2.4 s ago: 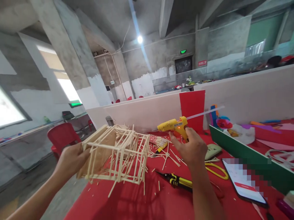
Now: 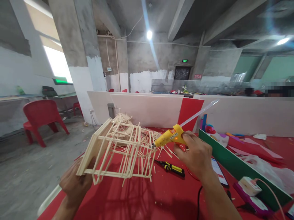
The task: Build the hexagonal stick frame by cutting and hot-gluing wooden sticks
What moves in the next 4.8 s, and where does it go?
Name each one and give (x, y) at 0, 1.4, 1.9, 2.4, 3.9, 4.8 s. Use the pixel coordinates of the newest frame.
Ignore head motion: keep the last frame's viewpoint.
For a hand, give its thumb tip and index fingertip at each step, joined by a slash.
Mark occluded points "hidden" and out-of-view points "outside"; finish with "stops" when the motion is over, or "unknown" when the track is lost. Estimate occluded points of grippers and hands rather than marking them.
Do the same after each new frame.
hexagonal wooden stick frame: (118, 152) (119, 152) (119, 153) (118, 153) (119, 158) (125, 152)
yellow hot glue gun: (171, 136) (170, 138) (170, 138) (171, 139) (166, 132) (169, 133)
left hand: (93, 162)/(92, 161) (94, 163)/(94, 161) (93, 164)/(93, 162) (93, 164)/(93, 162) (91, 165)/(93, 160) (99, 154)/(102, 146)
right hand: (178, 142)/(179, 134) (178, 143)/(178, 137) (177, 143)/(177, 137) (178, 144)/(179, 138) (173, 136)/(174, 129) (176, 137)/(175, 131)

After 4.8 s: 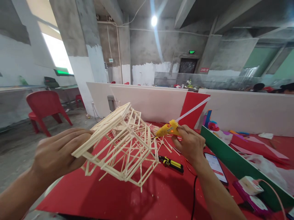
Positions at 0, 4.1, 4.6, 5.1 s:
hexagonal wooden stick frame: (120, 147) (110, 149) (118, 165) (107, 163)
yellow hot glue gun: (169, 129) (168, 110) (153, 112) (154, 116)
left hand: (92, 149)/(95, 140) (95, 155)/(100, 148) (105, 172)/(110, 166) (94, 162)/(96, 164)
right hand: (176, 134)/(176, 126) (166, 117)/(172, 117) (157, 119)/(159, 112) (160, 121)/(161, 115)

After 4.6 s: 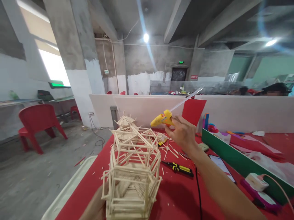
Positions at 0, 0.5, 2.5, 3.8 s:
hexagonal wooden stick frame: (132, 174) (123, 173) (124, 164) (128, 164)
yellow hot glue gun: (163, 119) (164, 123) (164, 130) (165, 133)
left hand: (122, 182)/(125, 176) (111, 173)/(112, 175) (116, 157)/(112, 160) (119, 155)/(117, 158)
right hand: (168, 125)/(169, 119) (170, 127)/(171, 121) (175, 130)/(169, 127) (174, 132)/(169, 129)

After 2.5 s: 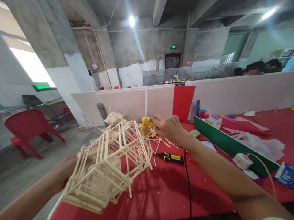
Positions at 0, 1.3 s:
left hand: (97, 160)/(95, 163) (101, 157)/(101, 160)

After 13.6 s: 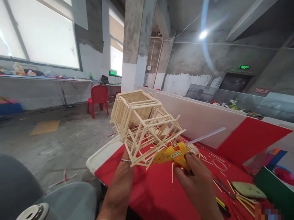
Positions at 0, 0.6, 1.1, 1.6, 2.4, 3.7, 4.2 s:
hexagonal wooden stick frame: hidden hidden (155, 121) (160, 122) (161, 123) stops
yellow hot glue gun: (174, 154) (194, 147) (200, 148) (198, 150) (199, 152) stops
right hand: (181, 163)/(181, 167) (191, 154)/(200, 155) (203, 157)/(209, 152) (206, 161)/(208, 154) (207, 163)/(206, 157) (209, 164)/(207, 160) (208, 165)/(207, 159)

